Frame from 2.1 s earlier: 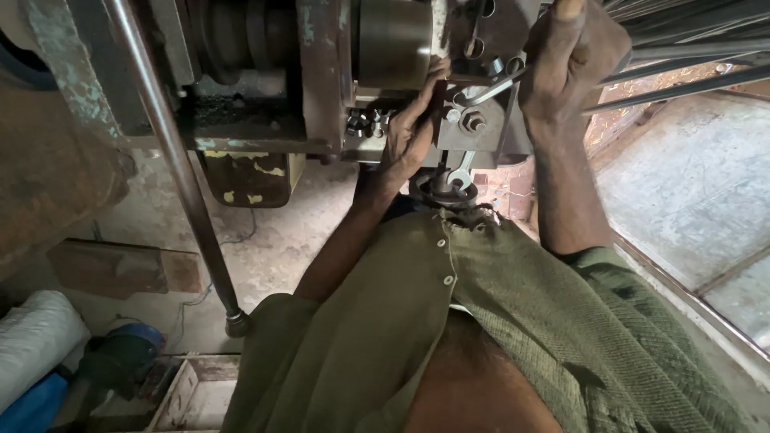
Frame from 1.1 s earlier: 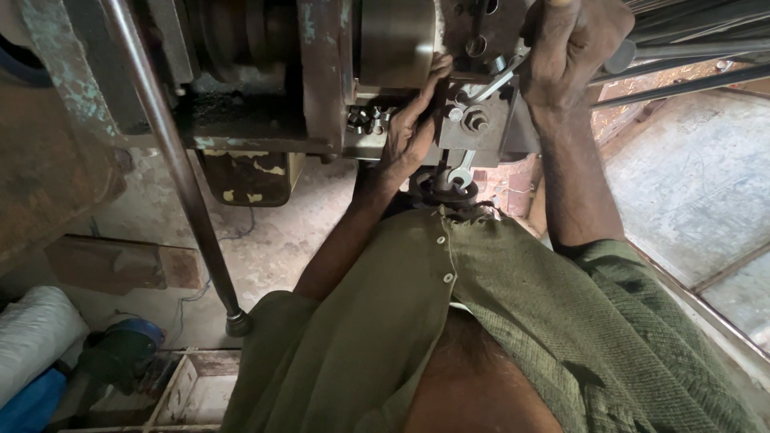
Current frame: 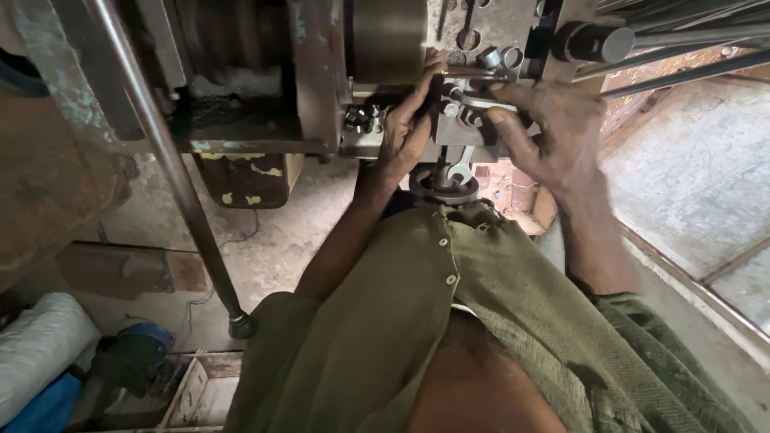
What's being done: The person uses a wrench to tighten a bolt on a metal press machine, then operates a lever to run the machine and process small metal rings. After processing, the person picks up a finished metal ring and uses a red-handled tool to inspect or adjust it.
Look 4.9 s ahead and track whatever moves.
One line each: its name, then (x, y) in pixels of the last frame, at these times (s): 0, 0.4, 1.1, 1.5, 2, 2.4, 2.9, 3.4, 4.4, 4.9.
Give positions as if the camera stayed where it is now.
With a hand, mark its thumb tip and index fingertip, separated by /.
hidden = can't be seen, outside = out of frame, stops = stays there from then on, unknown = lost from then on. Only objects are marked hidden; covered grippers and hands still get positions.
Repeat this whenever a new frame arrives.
L-shaped hex key: (487, 103) (483, 107) (484, 112) (488, 115) (492, 111) (483, 100) (475, 69) (453, 56) outside hidden
left hand: (432, 110)/(441, 65) (433, 104)/(440, 60) (434, 109)/(444, 66) (438, 103)/(445, 70) (439, 97)/(441, 66) (427, 101)/(435, 63) (430, 89)/(434, 54) (424, 61)/(422, 21) (343, 270)/(333, 261) (307, 294)/(298, 285)
right hand: (497, 111)/(505, 96) (490, 110)/(505, 103) (486, 119)/(516, 108) (490, 122)/(518, 104) (500, 126)/(515, 96) (488, 109)/(515, 89) (485, 73)/(498, 68) (468, 63)/(473, 60) outside outside

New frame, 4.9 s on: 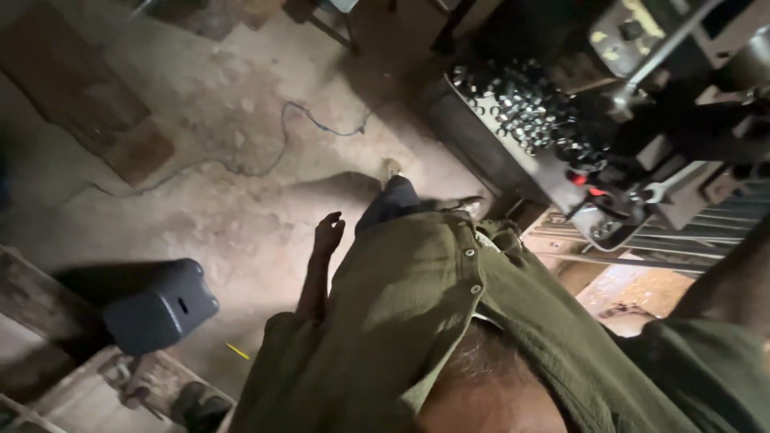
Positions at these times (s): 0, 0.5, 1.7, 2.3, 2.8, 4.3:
L-shaped hex key: hidden hidden outside (642, 187) (649, 184) (662, 181)
open-ended steel wrench: (677, 179) (677, 179) (677, 179) (677, 179) (677, 179) (680, 143)
left hand: (351, 204)/(345, 193) (284, 191)/(279, 183) (649, 136)/(660, 104) (673, 119)/(679, 94) (681, 107)/(689, 99) (631, 91)/(647, 75)
right hand: (751, 100)/(743, 115) (740, 106)/(728, 115) outside (631, 199)/(640, 193) (644, 187)/(650, 183) (645, 161)/(621, 159)

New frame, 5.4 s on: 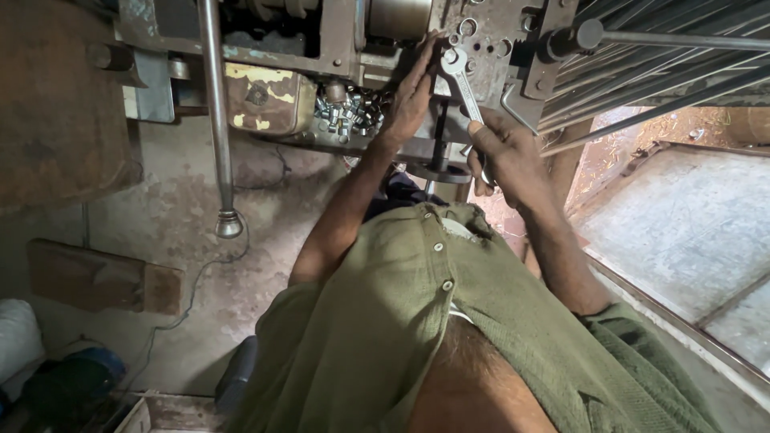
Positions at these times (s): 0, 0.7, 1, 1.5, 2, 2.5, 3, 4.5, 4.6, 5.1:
open-ended steel wrench: (470, 108) (454, 113) (441, 115) (430, 113) (421, 103) (556, 181) hidden (463, 171) stops
long steel lever with flared knob: (217, 96) (217, 96) (217, 96) (217, 96) (217, 96) (217, 96) (217, 96) (203, 90) stops
left hand: (425, 70)/(433, 36) (427, 69)/(435, 35) (423, 89)/(432, 47) (417, 103)/(427, 68) (413, 106)/(422, 73) (418, 93)/(428, 63) (396, 133)/(389, 109) (197, 186)/(202, 185) (199, 178)/(205, 186) (198, 177)/(204, 183)
right hand: (470, 125)/(459, 114) (447, 120)/(436, 132) (426, 122)/(424, 150) (392, 128)/(397, 147) (383, 108)/(414, 84) (534, 189)/(519, 189) (487, 167)/(477, 174) (539, 120)/(553, 104) (531, 127)/(548, 111) (539, 78)/(530, 85)

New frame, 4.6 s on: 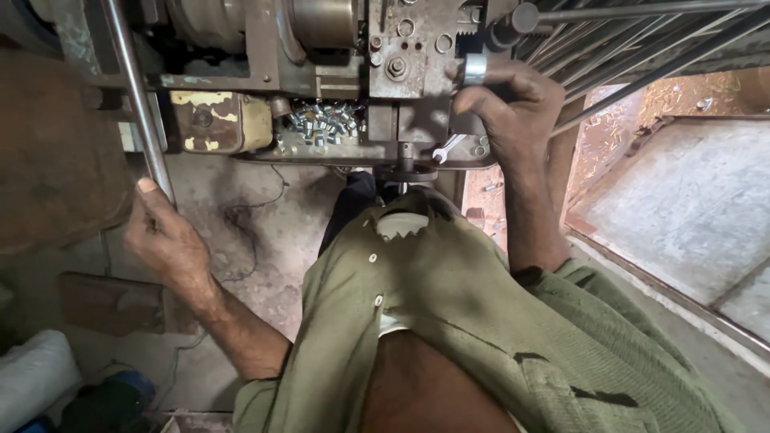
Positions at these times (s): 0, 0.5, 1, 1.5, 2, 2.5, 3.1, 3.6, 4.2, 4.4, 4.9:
long steel lever with flared knob: (137, 96) (133, 98) (134, 97) (142, 109) (147, 124) (142, 140) (141, 183) (134, 201) (90, 172) (95, 160) (17, 107)
dark feed lever with round hub: (650, 10) (650, 10) (650, 10) (650, 10) (592, 33) (618, 33) (577, 138) (542, 181) (516, 169) stops
shiny metal ring: (475, 69) hidden hidden hidden hidden hidden hidden hidden hidden (351, 53) (351, 53)
metal handwheel: (405, 173) (405, 173) (405, 173) (405, 173) (405, 173) (405, 173) (405, 173) (405, 173) (405, 173) (405, 173) (353, 189)
left hand: (145, 179)/(161, 190) (145, 179)/(161, 186) (159, 182)/(176, 188) (162, 181)/(170, 180) (179, 188)/(165, 180) (171, 207)/(159, 201) (196, 256)/(167, 211) (183, 272)/(157, 220) (126, 277)/(88, 258) (82, 274)/(70, 254) outside
right hand: (453, 92)/(465, 74) (469, 46)/(466, 55) (427, 49)/(442, 20) (387, 30)/(379, 8) (611, 39)/(622, 8) (653, 35)/(674, 17) (574, 163)/(600, 175) (525, 222)/(529, 231) (442, 237)/(448, 224) (388, 234)/(392, 220) (337, 199)/(330, 184)

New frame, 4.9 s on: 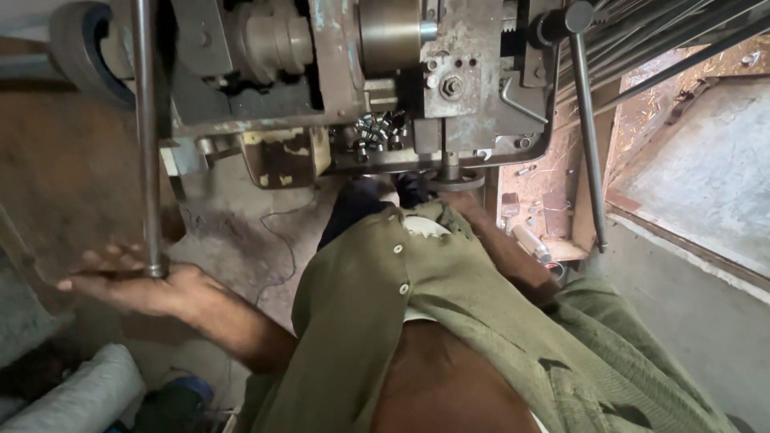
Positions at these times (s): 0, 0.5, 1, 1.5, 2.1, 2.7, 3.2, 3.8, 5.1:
long steel lever with flared knob: (148, 132) (124, 103) (113, 105) (102, 111) (100, 120) (96, 112) (93, 111) stops
metal handwheel: (452, 182) (453, 155) (442, 145) (439, 159) (434, 155) (431, 155) (428, 143) (432, 139) (437, 147)
left hand: (73, 289)/(72, 277) (17, 277)/(9, 257) (14, 266)/(19, 246) (9, 275)/(10, 251) outside/(7, 258) outside outside outside/(4, 253) (4, 262)/(20, 251)
right hand: (425, 190)/(415, 175) (414, 188)/(415, 188) (417, 160)/(424, 152) (410, 183)/(427, 185) (410, 186)/(416, 176) (431, 173)/(436, 163) (453, 173)/(435, 178) (468, 166)/(449, 168) (486, 160)/(467, 171)

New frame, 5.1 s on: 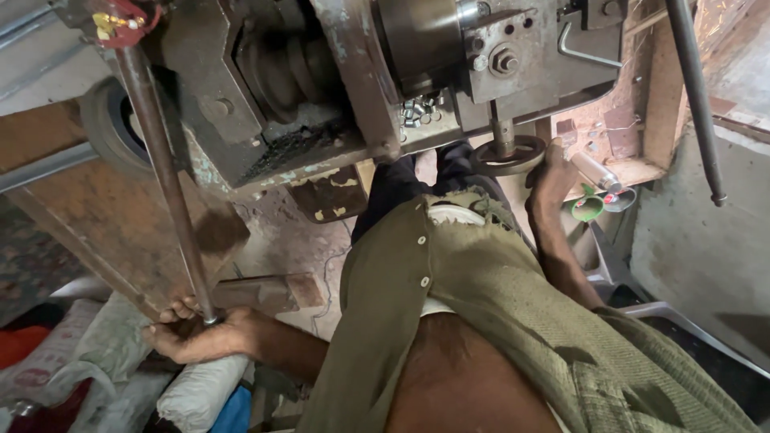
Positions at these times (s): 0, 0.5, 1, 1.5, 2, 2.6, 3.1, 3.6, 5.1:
long steel lever with flared knob: (171, 186) (167, 185) (184, 178) (192, 181) (179, 186) (178, 187) (175, 185) (179, 182) (178, 178)
left hand: (150, 337)/(157, 323) (147, 332)/(161, 321) (155, 330)/(162, 314) (167, 330)/(165, 311) (142, 341)/(158, 321) (136, 339)/(160, 323) (141, 335)/(150, 320) (148, 330)/(143, 314) (136, 332)/(148, 315)
right hand: (556, 145)/(535, 158) (563, 132)/(534, 156) (467, 163)/(478, 155) (495, 162)/(494, 158) (508, 177)/(497, 178) (551, 155)/(524, 152) (576, 151)/(540, 177) (546, 151)/(525, 152) (478, 173)/(480, 160)

